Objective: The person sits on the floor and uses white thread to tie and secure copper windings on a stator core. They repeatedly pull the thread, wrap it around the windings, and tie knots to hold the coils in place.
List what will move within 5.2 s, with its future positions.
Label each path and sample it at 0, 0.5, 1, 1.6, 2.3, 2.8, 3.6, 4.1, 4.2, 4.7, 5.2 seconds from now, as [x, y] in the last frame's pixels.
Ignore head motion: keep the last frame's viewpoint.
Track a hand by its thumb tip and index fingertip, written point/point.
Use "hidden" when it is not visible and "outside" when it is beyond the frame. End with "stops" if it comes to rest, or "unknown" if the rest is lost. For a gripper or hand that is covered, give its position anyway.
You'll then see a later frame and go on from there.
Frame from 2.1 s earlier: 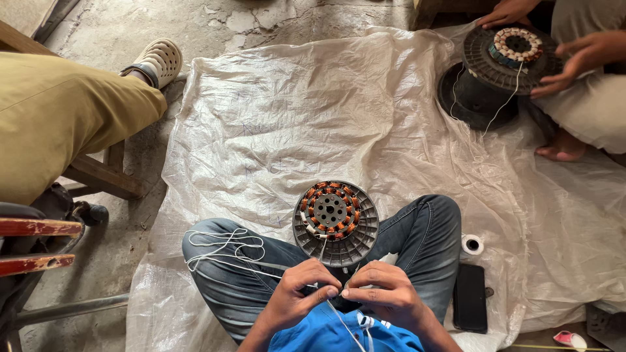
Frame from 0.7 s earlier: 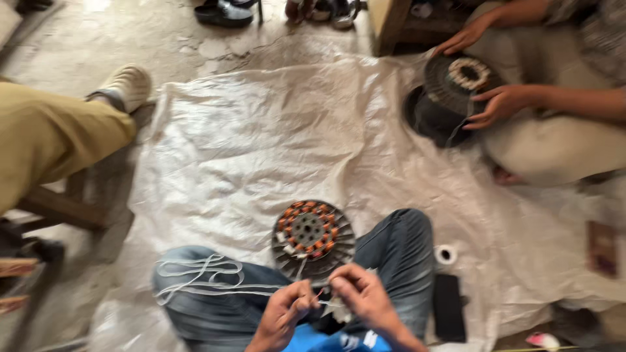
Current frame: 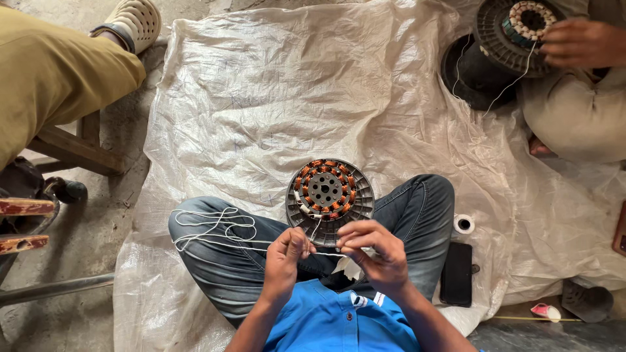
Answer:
left hand: [297, 234]/[304, 251] [317, 233]/[311, 227] [314, 232]/[310, 226] [321, 233]/[315, 226] [326, 239]/[325, 229] [330, 247]/[331, 241] [328, 237]/[321, 232] [312, 229]/[308, 217] [319, 231]/[318, 220] [332, 233]/[322, 220] [327, 230]/[319, 229]
right hand: [344, 251]/[348, 246] [349, 212]/[352, 210] [345, 211]/[347, 210] [337, 197]/[339, 192] [344, 249]/[350, 245] [347, 244]/[349, 239] [340, 208]/[342, 207] [326, 203]/[330, 200] [324, 206]/[328, 201] [322, 208]/[327, 203] [324, 204]/[330, 199]

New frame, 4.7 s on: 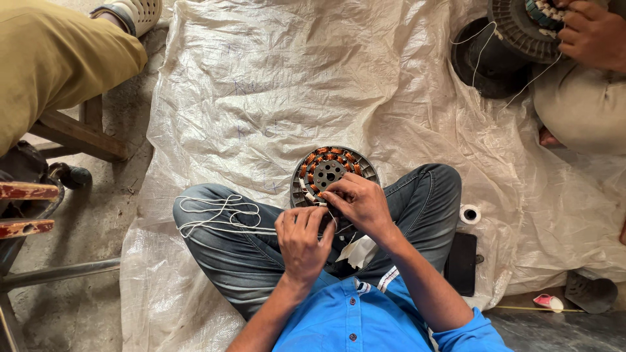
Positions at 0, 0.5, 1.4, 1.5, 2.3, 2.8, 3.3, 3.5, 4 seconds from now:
white thread: [237, 223] [237, 224] [249, 229] [249, 229] [250, 228] [273, 245] [296, 260] [308, 238] [319, 216]
left hand: [333, 221]/[324, 207] [329, 217]/[321, 216] [326, 245]/[326, 248] [320, 241]/[322, 245] [316, 228]/[315, 223] [323, 266]/[325, 258] [334, 291]/[339, 294] [313, 242]/[327, 240] [308, 239]/[312, 239]
right hand: [324, 195]/[329, 191] [326, 192]/[332, 186] [353, 215]/[348, 202] [353, 221]/[348, 207] [336, 238]/[333, 207] [288, 298]/[288, 281] [345, 269]/[334, 258] [401, 246]/[396, 239] [526, 235]/[520, 230]

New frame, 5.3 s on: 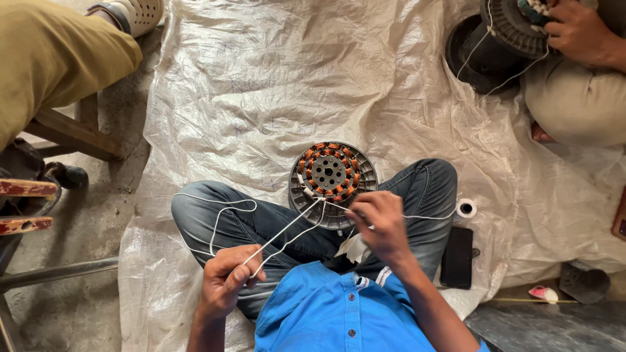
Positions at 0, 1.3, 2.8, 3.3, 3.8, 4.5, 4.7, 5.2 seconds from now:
white thread: [298, 217] [311, 222] [326, 204] [329, 211] [350, 200] [392, 195] [392, 196] [405, 195]
left hand: [243, 273]/[259, 280] [206, 331]/[226, 318] [229, 257]/[232, 253] [302, 258]/[303, 271] [311, 117]/[303, 104] [326, 206]/[326, 195] stops
right hand: [348, 214]/[353, 209] [406, 223]/[409, 222] [509, 215]/[515, 217] [353, 222]/[352, 213] [340, 213]/[341, 208] [331, 192]/[334, 186] [330, 192]/[334, 184] [351, 206]/[362, 187]

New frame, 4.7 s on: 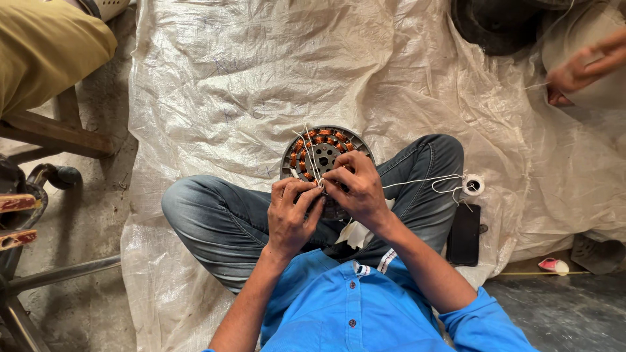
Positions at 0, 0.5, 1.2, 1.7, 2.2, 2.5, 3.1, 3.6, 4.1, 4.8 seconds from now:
white thread: [391, 185] [406, 183] [420, 197] [411, 214] [400, 219] [399, 219] [360, 243] [385, 201] [419, 233] [413, 232]
left hand: [322, 199]/[320, 189] [321, 201]/[323, 186] [321, 199]/[323, 187] [328, 197]/[328, 178] [325, 186]/[322, 175] [329, 190]/[325, 183] [326, 182]/[317, 178] [323, 199]/[326, 190] [324, 198]/[326, 189] [308, 201]/[319, 189]
right hand: [324, 183]/[328, 175] [347, 198]/[358, 177] [562, 179]/[560, 182] [343, 208]/[346, 200] [326, 226]/[329, 219] [322, 228]/[319, 221] [407, 304]/[410, 293] [401, 221]/[409, 219] [342, 205]/[348, 194] [348, 219]/[347, 217]

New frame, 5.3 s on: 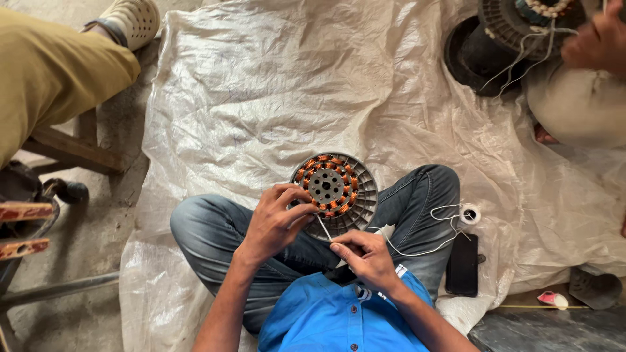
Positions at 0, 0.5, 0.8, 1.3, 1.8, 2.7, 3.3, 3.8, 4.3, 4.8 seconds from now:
white thread: [406, 254] [405, 255] [429, 251] [435, 243] [361, 263] [358, 259] [386, 233] [300, 231] [292, 240] [259, 250]
left hand: [310, 218]/[314, 208] [314, 223]/[313, 210] [314, 222]/[313, 210] [317, 222]/[312, 210] [352, 276]/[351, 263] [333, 289]/[334, 284] [344, 285]/[341, 267] [217, 247]/[187, 233] [179, 251]/[207, 250] [345, 279]/[347, 261]
right hand: [334, 248]/[334, 244] [332, 258]/[331, 253] [343, 202]/[345, 200] [330, 187]/[333, 183] [375, 264]/[379, 258] [395, 245]/[392, 238] [339, 278]/[339, 268] [401, 229]/[402, 225] [400, 232]/[399, 226] [343, 275]/[347, 267]

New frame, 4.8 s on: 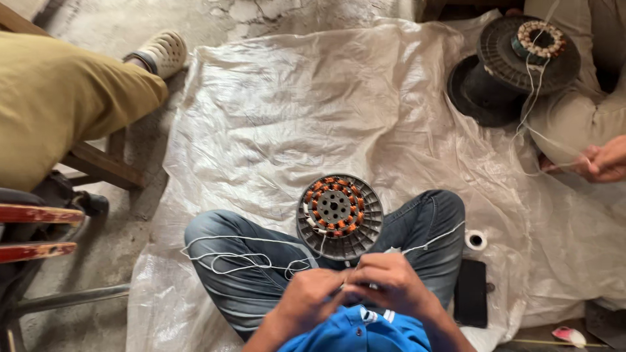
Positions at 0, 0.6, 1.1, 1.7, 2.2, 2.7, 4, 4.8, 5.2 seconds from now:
white thread: [269, 262] [272, 244] [263, 248] [244, 244] [261, 246] [242, 243] [288, 256] [248, 250] [246, 246]
left hand: [351, 294]/[353, 276] [227, 243]/[199, 230] [352, 289]/[353, 279] [327, 261]/[320, 254] [321, 309]/[334, 286] [331, 259]/[327, 254] [246, 283]/[241, 259] [321, 243]/[318, 241] [323, 243]/[324, 239]
right hand: [350, 288]/[353, 280] [381, 257]/[383, 249] [400, 320]/[387, 315] [337, 261]/[336, 249] [382, 228]/[382, 225] [348, 252]/[352, 244] [455, 224]/[460, 225] [341, 259]/[345, 253] [342, 244]/[345, 236]

